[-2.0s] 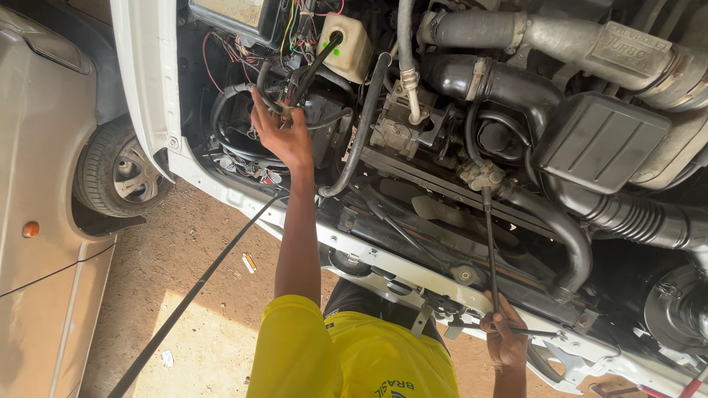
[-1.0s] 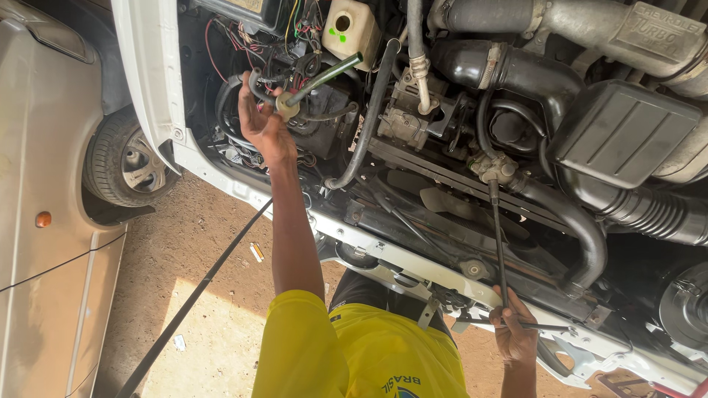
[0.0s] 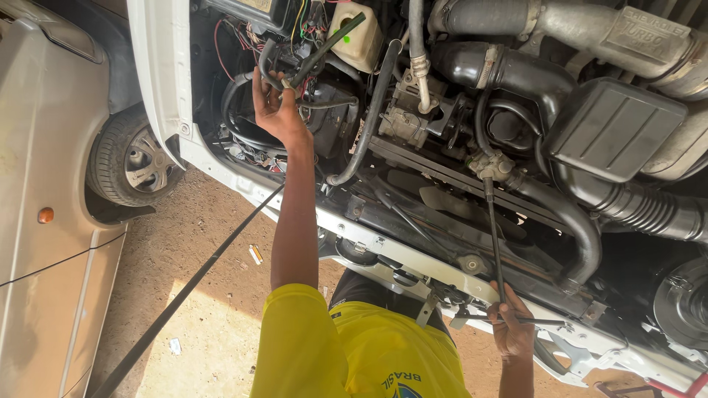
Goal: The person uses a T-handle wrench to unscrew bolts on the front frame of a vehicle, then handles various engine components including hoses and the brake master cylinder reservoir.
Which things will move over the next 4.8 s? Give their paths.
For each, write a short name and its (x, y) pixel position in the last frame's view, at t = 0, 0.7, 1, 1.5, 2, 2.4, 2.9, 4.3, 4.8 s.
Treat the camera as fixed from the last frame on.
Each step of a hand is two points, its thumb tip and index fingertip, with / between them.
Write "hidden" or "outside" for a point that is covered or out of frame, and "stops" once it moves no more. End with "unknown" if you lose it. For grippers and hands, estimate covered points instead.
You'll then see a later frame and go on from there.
coolant reservoir cap with hose: (290, 85) (302, 90) (318, 87) (331, 37) (339, 24) (341, 17) (335, 12) hidden (345, 1)
left hand: (288, 88)/(256, 69) (312, 86)/(276, 57) (327, 83)/(292, 49) (345, 32)/(316, 9) (350, 31)/(336, 7) (349, 29)/outside (332, 40)/(338, 4) (335, 46)/outside (355, 29)/(348, 14)

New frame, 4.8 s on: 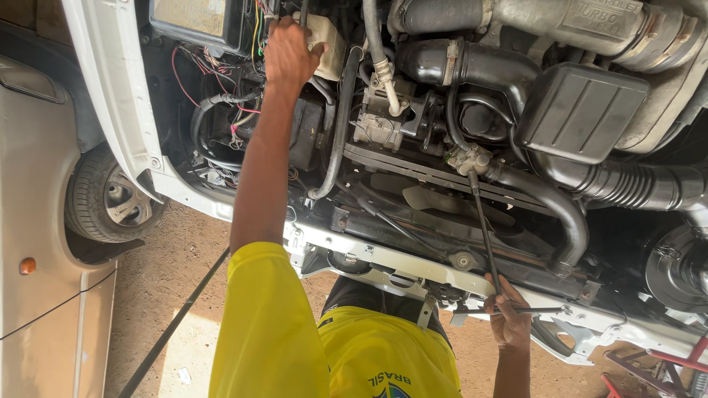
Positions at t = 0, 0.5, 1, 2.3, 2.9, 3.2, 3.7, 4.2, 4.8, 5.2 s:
coolant reservoir cap with hose: (302, 24) (296, 24) (291, 24) (293, 26) (290, 24) (291, 31) (293, 44) stops
left hand: (317, 50)/(308, 36) (317, 39)/(296, 32) (315, 36)/(294, 38) (315, 39)/(291, 34) (309, 49)/(290, 43) outside outside outside outside outside
right hand: (499, 298)/(499, 278) (496, 298)/(495, 277) (498, 298)/(496, 276) (496, 290)/(492, 270) (493, 289)/(489, 267) (495, 284)/(490, 266) (497, 292)/(487, 275) stops

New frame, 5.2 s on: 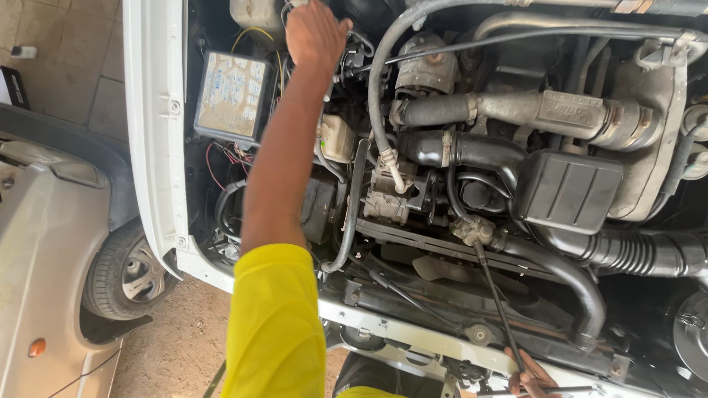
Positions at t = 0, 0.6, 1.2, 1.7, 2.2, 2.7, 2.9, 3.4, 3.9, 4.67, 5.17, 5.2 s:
round black brake reservoir cap: hidden hidden hidden (327, 29) (321, 27) (320, 28) (320, 28) (320, 28) (311, 38) (319, 38) stops
left hand: (345, 24)/(310, 15) (341, 35)/(317, 16) (344, 36)/(314, 27) (335, 66)/(334, 33) (336, 44)/(324, 22) (335, 30)/(315, 13) (345, 37)/(310, 10) (339, 39)/(316, 18) (288, 20)/(287, 36) (335, 57)/(308, 23) (322, 70)/(314, 20) (322, 70)/(313, 20)

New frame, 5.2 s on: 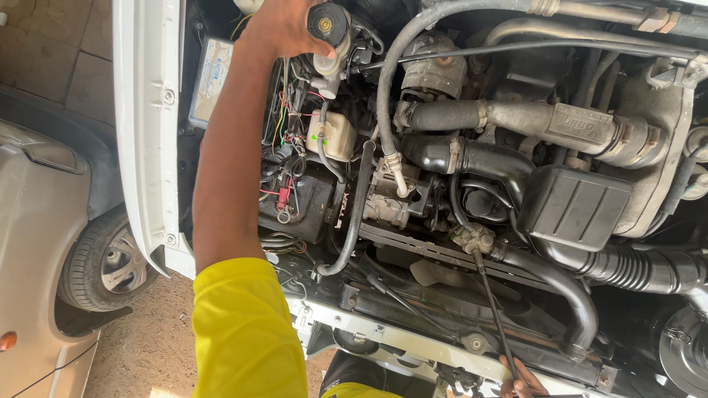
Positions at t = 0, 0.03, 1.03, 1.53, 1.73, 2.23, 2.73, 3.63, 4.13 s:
round black brake reservoir cap: (326, 23) (326, 24) hidden hidden (337, 42) (339, 38) (327, 31) (346, 27) (345, 31)
black T-handle wrench: (501, 334) (501, 334) (499, 337) (504, 340) (511, 343) (513, 341) (503, 342) (504, 339) (510, 340)
left hand: (329, 56)/(324, 1) (329, 57)/(323, 1) (352, 46)/(338, 20) unknown

